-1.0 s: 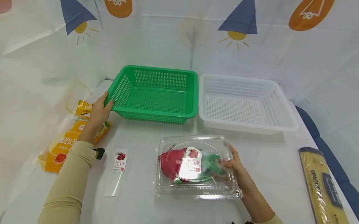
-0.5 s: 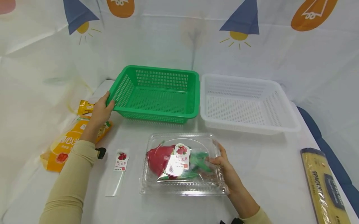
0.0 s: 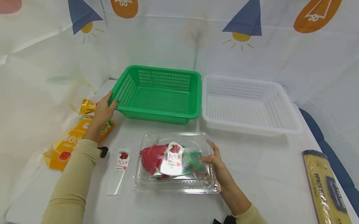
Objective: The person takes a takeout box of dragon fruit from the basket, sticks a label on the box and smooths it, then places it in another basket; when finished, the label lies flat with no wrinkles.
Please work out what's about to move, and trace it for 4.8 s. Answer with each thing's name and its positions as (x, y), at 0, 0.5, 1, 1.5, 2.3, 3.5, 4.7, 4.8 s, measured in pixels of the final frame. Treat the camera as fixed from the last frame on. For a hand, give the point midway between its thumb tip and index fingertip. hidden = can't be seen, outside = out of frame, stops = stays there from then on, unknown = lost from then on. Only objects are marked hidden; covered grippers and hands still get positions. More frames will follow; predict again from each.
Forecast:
clear plastic box of dragon fruit: (176, 162) (166, 158) (160, 152) (155, 146) (155, 128) (155, 109) (155, 96) (155, 96)
right hand: (206, 150) (197, 145) (192, 141) (188, 135) (188, 117) (187, 99) (186, 87) (186, 87)

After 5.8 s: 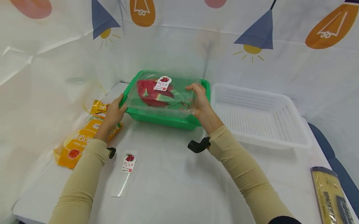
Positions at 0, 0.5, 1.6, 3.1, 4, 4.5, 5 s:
clear plastic box of dragon fruit: (163, 93) (163, 91) (163, 93) (161, 97) (166, 98) (169, 101) hidden
right hand: (192, 84) (190, 81) (186, 83) (181, 84) (188, 90) (192, 97) unknown

